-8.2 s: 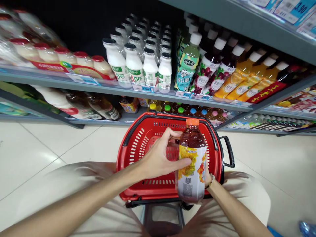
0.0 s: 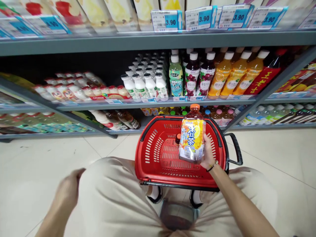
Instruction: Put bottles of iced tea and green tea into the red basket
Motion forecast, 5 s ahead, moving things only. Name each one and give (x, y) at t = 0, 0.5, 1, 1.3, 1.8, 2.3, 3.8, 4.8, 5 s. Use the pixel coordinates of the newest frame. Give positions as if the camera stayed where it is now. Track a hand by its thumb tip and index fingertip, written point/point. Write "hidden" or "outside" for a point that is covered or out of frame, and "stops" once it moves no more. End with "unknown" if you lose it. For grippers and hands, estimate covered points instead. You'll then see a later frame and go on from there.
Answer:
orange-capped iced tea bottle: (192, 135) (183, 143) (180, 143) (182, 143) (180, 139) (184, 143) stops
right hand: (200, 132)/(187, 133) (192, 135)/(179, 138) (184, 138)/(183, 138) (190, 134)/(183, 137) (187, 130)/(178, 134) (190, 132)/(182, 135) (192, 132)/(181, 136) (192, 134)/(182, 137) (192, 135)/(182, 137)

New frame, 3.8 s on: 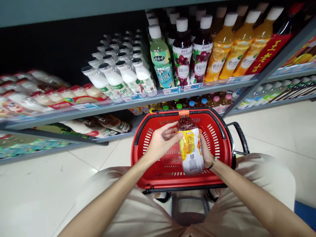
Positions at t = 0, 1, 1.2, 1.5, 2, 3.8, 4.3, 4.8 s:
orange-capped iced tea bottle: (190, 144) (189, 143) (188, 143) (188, 142) (188, 143) (165, 136) (165, 134) (168, 137)
left hand: (185, 136)/(179, 123) (183, 133)/(179, 123) (183, 133)/(179, 123) (182, 133)/(179, 123) (182, 133)/(178, 123) (169, 136)/(162, 132) (172, 132)/(166, 131) (172, 133)/(170, 132)
right hand: (195, 130)/(181, 135) (193, 132)/(183, 136) (193, 132)/(182, 136) (193, 132)/(183, 136) (193, 132)/(183, 135) (180, 190)/(172, 179) (173, 186)/(172, 180) (174, 191)/(172, 184)

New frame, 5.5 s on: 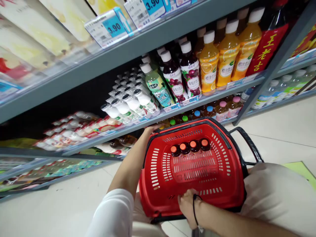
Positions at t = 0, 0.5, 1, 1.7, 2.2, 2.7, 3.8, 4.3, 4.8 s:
yellow-capped tea bottle with yellow label: hidden hidden (132, 152) (181, 155) (179, 164) (180, 172) (181, 173) (182, 182) (173, 174)
right hand: (186, 220)/(182, 206) (180, 211)/(180, 203) (189, 223)/(185, 200) (196, 142)/(185, 146) (186, 159)/(177, 166) (179, 165)/(172, 179) (181, 163)/(172, 180) (180, 168)/(178, 176) unknown

